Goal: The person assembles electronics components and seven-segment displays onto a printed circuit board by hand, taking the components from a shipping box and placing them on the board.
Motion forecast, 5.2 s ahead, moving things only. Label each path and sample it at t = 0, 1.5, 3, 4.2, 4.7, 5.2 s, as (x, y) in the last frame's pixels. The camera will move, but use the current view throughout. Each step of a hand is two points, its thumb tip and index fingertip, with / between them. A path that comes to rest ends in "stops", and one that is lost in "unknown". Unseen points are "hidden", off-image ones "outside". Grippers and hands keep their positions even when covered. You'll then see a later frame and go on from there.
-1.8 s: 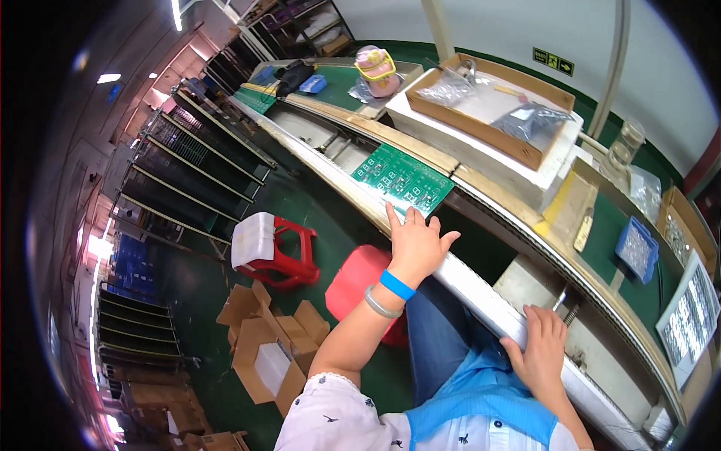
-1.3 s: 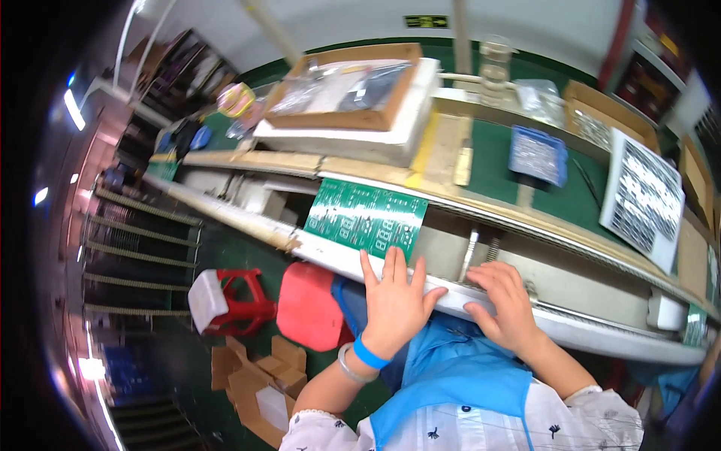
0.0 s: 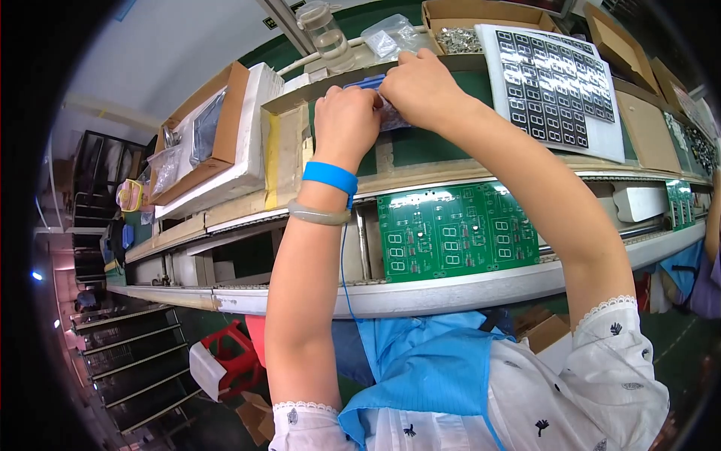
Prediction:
green printed circuit board: (460, 230) (424, 236) (397, 240) stops
small clear LED: hidden hidden (459, 191) (443, 195) stops
small clear LED: hidden (435, 184) (430, 187) (432, 199) stops
left hand: (377, 113)/(375, 107) (422, 183)/(430, 173) (424, 190)/(425, 184) (426, 197)/(424, 193) (430, 200)/(431, 195) (428, 201)/(430, 196)
right hand: (403, 97)/(400, 98) (508, 206)/(513, 204) (459, 187)/(454, 184) (454, 197)/(439, 175) (457, 200)/(440, 164) (454, 199)/(442, 163)

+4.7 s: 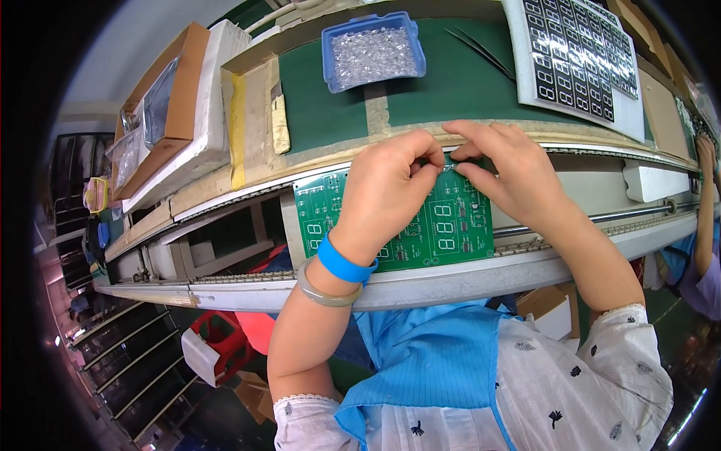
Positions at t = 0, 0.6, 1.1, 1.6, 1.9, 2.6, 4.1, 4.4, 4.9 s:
left hand: (434, 167)/(436, 161) (432, 168)/(434, 162) (433, 169)/(435, 164) (441, 169)/(440, 161) (368, 50)/(367, 46) (366, 46)/(368, 39) (400, 148)/(403, 136) (402, 151)/(406, 138) (406, 154)/(409, 143)
right hand: (468, 167)/(450, 123) (465, 167)/(453, 123) (465, 167)/(452, 124) (465, 161)/(454, 125) (397, 57)/(398, 45) (390, 45)/(395, 42) (451, 158)/(442, 145) (448, 168)/(440, 160) (451, 166)/(447, 157)

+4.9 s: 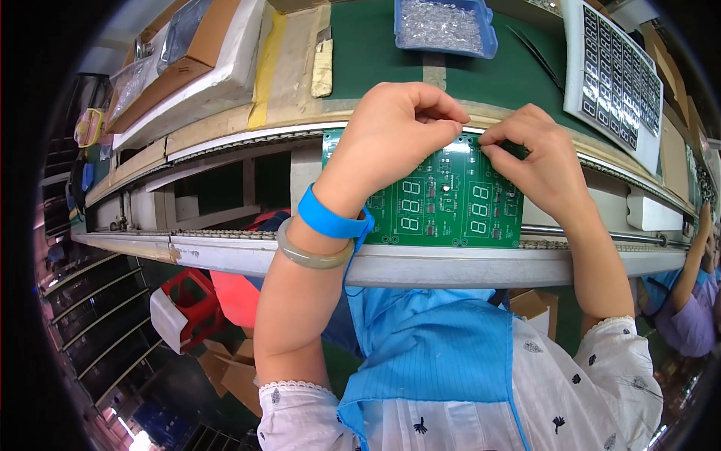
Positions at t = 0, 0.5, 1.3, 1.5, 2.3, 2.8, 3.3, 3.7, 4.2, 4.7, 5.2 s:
small clear LED: (464, 124) (466, 127) (472, 146) (472, 146) (479, 146) (475, 149) (475, 149) (475, 149) (475, 149) hidden hidden
small clear LED: hidden hidden hidden hidden hidden hidden hidden hidden (466, 103) (445, 125) (430, 137)
small clear LED: hidden hidden hidden hidden hidden hidden hidden hidden (450, 26) (400, 94) (412, 121)
left hand: (456, 128)/(459, 119) (459, 128)/(459, 120) (460, 147)/(465, 138) (459, 148)/(465, 138) (467, 146)/(472, 138) (415, 11)/(416, 5) (430, 12)/(428, 13) (445, 8)/(438, 4) (437, 25)/(440, 21) (390, 96)/(396, 87) (403, 123)/(405, 116)
right hand: (493, 151)/(490, 142) (494, 151)/(490, 144) (501, 136)/(499, 127) (502, 136)/(499, 129) (509, 121)/(506, 111) (453, 22)/(457, 22) (454, 10)/(458, 13) (474, 5)/(470, 3) (476, 106)/(464, 93) (457, 127)/(446, 115) (445, 140)/(437, 130)

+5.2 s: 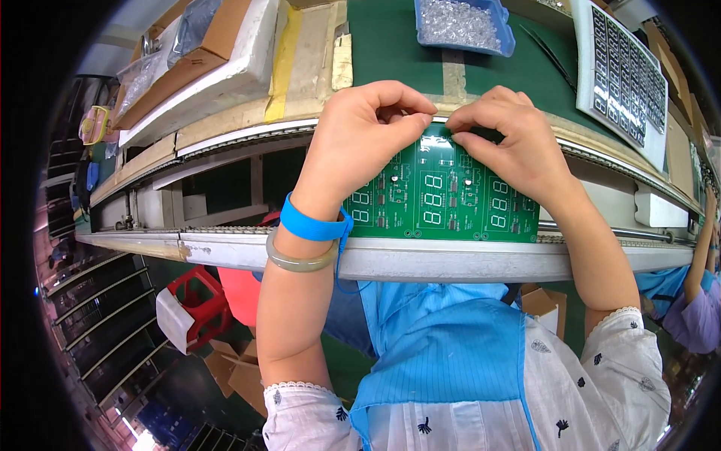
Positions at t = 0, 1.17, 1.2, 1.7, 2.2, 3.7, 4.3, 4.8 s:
small clear LED: (449, 133) (447, 140) (448, 139) (451, 132) (452, 131) (452, 132) (504, 143) (504, 143)
small clear LED: (433, 116) (438, 134) (439, 135) (442, 135) (442, 135) (442, 135) (446, 136) (475, 141)
left hand: (423, 118)/(425, 111) (425, 134)/(431, 124) (425, 136)/(432, 126) (427, 137)/(433, 125) (428, 138)/(436, 122) (429, 137)/(447, 119) (435, 138)/(441, 123) (468, 97)/(468, 88)
right hand: (464, 136)/(456, 126) (461, 135)/(457, 120) (462, 134)/(458, 117) (464, 129)/(462, 107) (464, 131)/(463, 111) (465, 131)/(462, 111) (481, 100)/(480, 78) (489, 12)/(488, 11)

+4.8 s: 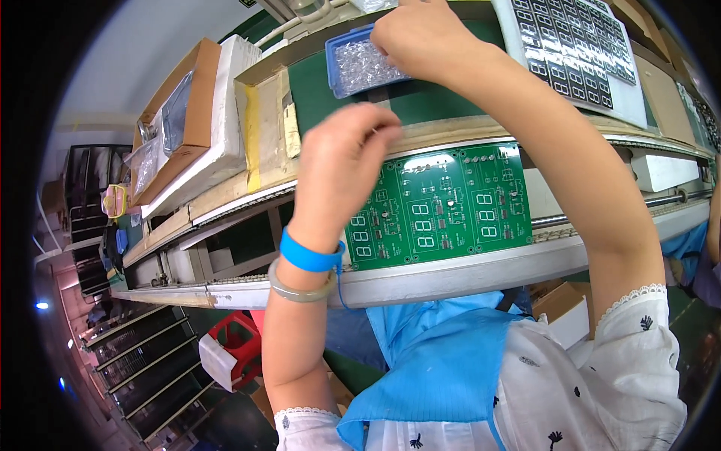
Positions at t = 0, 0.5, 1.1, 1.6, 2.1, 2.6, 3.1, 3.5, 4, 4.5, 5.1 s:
small clear LED: hidden hidden (373, 55) (395, 96) (409, 109) (414, 105) (412, 115) (409, 125) (405, 132) (406, 147) (406, 159)
small clear LED: hidden hidden (369, 54) (374, 127) (383, 147) stops
left hand: (393, 132)/(391, 123) (369, 60)/(366, 51) (364, 58)/(369, 55) (365, 127)/(367, 119) (373, 152)/(376, 141) (379, 156)/(381, 151) (377, 156)/(375, 154) (376, 157)/(375, 154) (377, 159)/(374, 154) (376, 159)/(372, 153) (375, 156)/(370, 149)
right hand: (399, 36)/(401, 34) (391, 39)/(386, 35) (380, 58)/(375, 45) (402, 95)/(396, 87) (415, 106)/(407, 96) (423, 99)/(412, 94) (415, 115)/(395, 103) (415, 118)/(408, 113) (412, 123)/(404, 120) (413, 145)/(419, 135) unknown

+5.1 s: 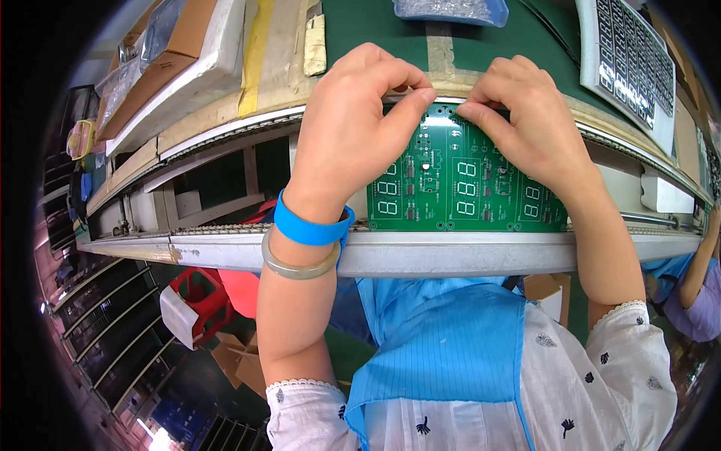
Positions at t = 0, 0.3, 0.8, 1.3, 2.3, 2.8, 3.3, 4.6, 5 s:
small clear LED: (458, 109) (455, 116) (451, 124) (466, 120) hidden hidden hidden hidden hidden
small clear LED: (434, 92) (434, 94) (435, 93) (447, 108) (453, 118) (461, 121) stops
left hand: (423, 95)/(417, 86) (422, 95)/(417, 86) (422, 97)/(417, 87) (434, 108)/(431, 100) (439, 115)/(435, 109) (451, 120)/(444, 116) (452, 119)/(446, 115) outside outside

